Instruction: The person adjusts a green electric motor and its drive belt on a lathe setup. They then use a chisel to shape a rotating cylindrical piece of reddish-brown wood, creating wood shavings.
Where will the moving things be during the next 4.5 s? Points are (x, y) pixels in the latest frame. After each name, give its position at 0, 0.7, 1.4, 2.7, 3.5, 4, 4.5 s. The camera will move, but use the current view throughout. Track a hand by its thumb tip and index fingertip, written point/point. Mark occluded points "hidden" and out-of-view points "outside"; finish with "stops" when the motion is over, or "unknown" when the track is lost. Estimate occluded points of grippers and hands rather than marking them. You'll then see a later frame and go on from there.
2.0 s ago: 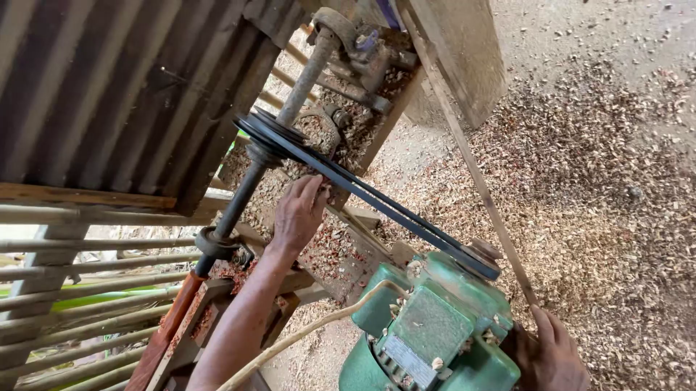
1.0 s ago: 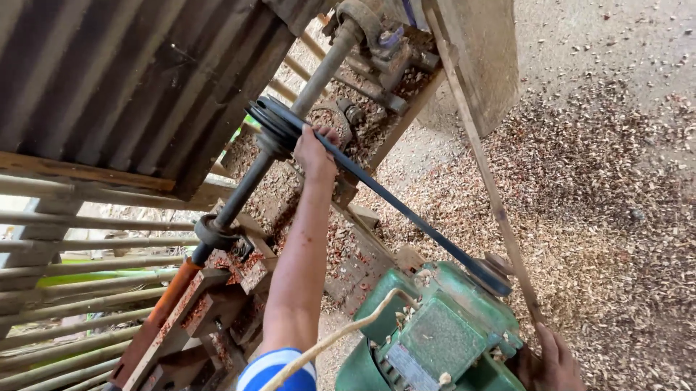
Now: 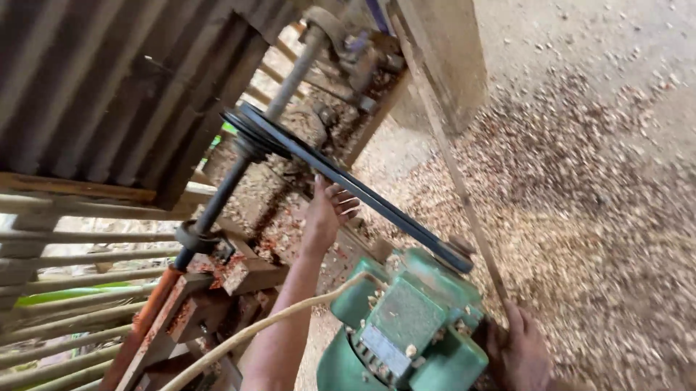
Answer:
green electric motor: (402, 328) (402, 328) (402, 328) (400, 327) (395, 320) (395, 332) (388, 330)
black drive belt: (359, 191) (359, 177) (356, 175) (359, 180) (365, 183) (365, 186) (371, 193)
left hand: (316, 177)/(346, 185) (361, 181)/(364, 186) (361, 178)/(367, 177) (379, 251)/(389, 245) (344, 379)/(332, 358) (346, 383)/(333, 359) (339, 378)/(327, 353)
right hand: (490, 324)/(509, 301) (495, 312)/(515, 297) (495, 314)/(516, 295) (510, 315)/(525, 297) (446, 234)/(442, 240) (460, 238)/(451, 246) (460, 244)/(445, 239)

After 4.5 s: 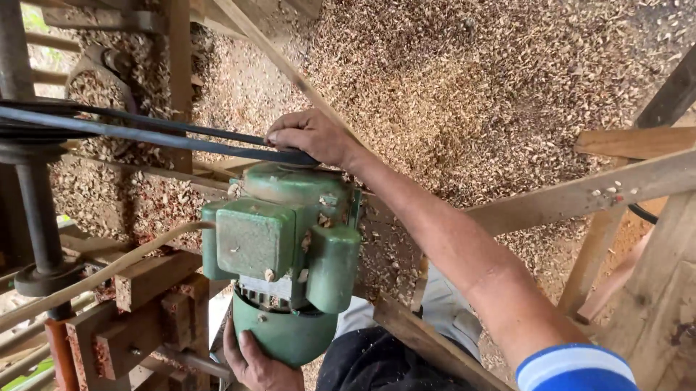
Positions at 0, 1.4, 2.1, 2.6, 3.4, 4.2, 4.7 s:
green electric motor: (283, 258) (283, 253) (297, 254) (274, 263) (277, 257) (262, 283) (288, 268)
black drive belt: (158, 138) (144, 135) stops
left hand: (239, 332)/(225, 317) (243, 320)/(231, 309) (244, 334)/(235, 310) (202, 356)/(221, 317) (204, 354)/(221, 318) (213, 358)/(222, 325) (270, 361)/(276, 341)
right hand: (275, 140)/(268, 144) (383, 174)/(391, 168) (387, 172)/(397, 159) (379, 185)/(380, 170) (381, 189)/(383, 170) (397, 231)/(404, 216) (402, 346)/(413, 333)

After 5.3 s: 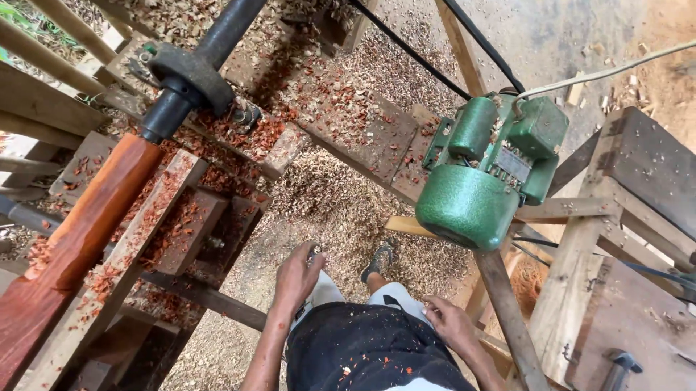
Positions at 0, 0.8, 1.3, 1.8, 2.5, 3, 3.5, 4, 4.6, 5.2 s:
green electric motor: (492, 172) (492, 172) (492, 172) (502, 170) (493, 166) (494, 192) (475, 182) (493, 180) (483, 172) (494, 161)
left hand: (323, 256)/(315, 244) (328, 250)/(318, 235) (432, 223)/(416, 205) (458, 224)/(440, 197) (452, 202)/(438, 190) (440, 209)/(415, 191) (455, 206)/(443, 194) (445, 211)/(426, 200) (424, 204)/(408, 197) (492, 220)/(430, 208)
right hand: (426, 311)/(425, 297) (402, 317)/(401, 307) (487, 292)/(500, 267) (486, 253)/(504, 239) (485, 248)/(500, 234) (507, 278)/(529, 258) (525, 295)/(546, 268) (502, 281)/(515, 258) (480, 249)/(488, 233) (557, 320)/(577, 316)

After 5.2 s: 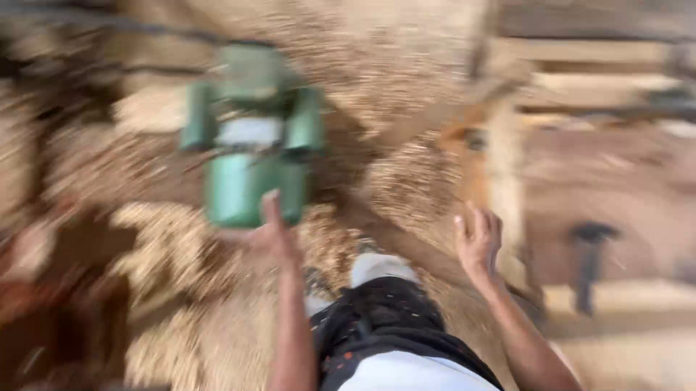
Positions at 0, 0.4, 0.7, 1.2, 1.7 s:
green electric motor: (253, 136) (250, 140) (272, 144) (284, 149) (283, 151)
dark claw hammer: (588, 258) (595, 244) (601, 228) (376, 179) (372, 173)
left hand: (270, 200)/(209, 234) (281, 196)/(216, 230) (296, 196)/(233, 225) (299, 204)/(241, 228) (300, 204)/(242, 227)
right hand: (456, 220)/(466, 204) (572, 259)/(598, 263) (575, 230)/(576, 236) (364, 195)/(366, 193) (354, 200)/(359, 194)

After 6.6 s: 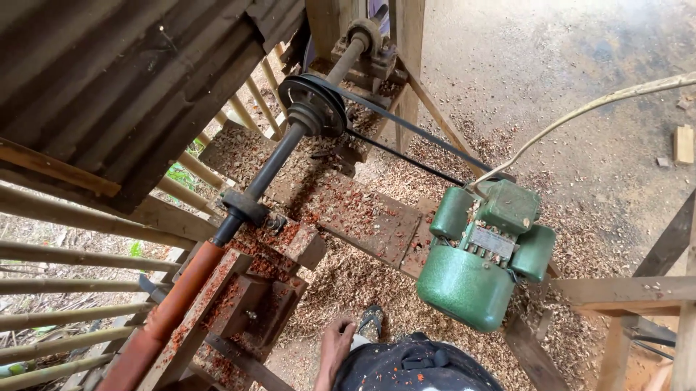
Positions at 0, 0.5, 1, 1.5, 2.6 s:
left hand: (354, 324)/(354, 324) (351, 326)/(352, 328) (348, 345)/(344, 351) (346, 342)/(345, 345) (345, 332)/(343, 340)

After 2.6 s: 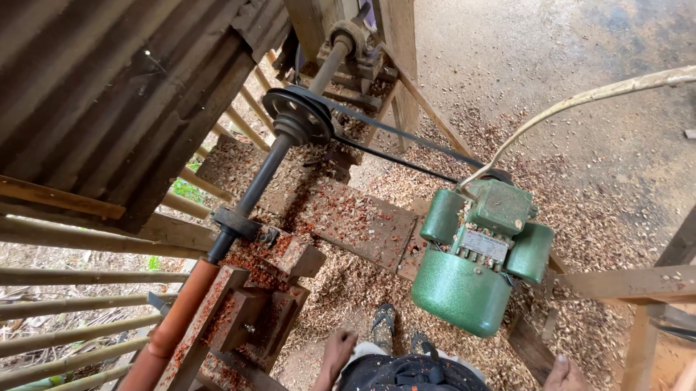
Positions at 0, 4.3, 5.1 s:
left hand: (355, 333)/(354, 340) outside outside

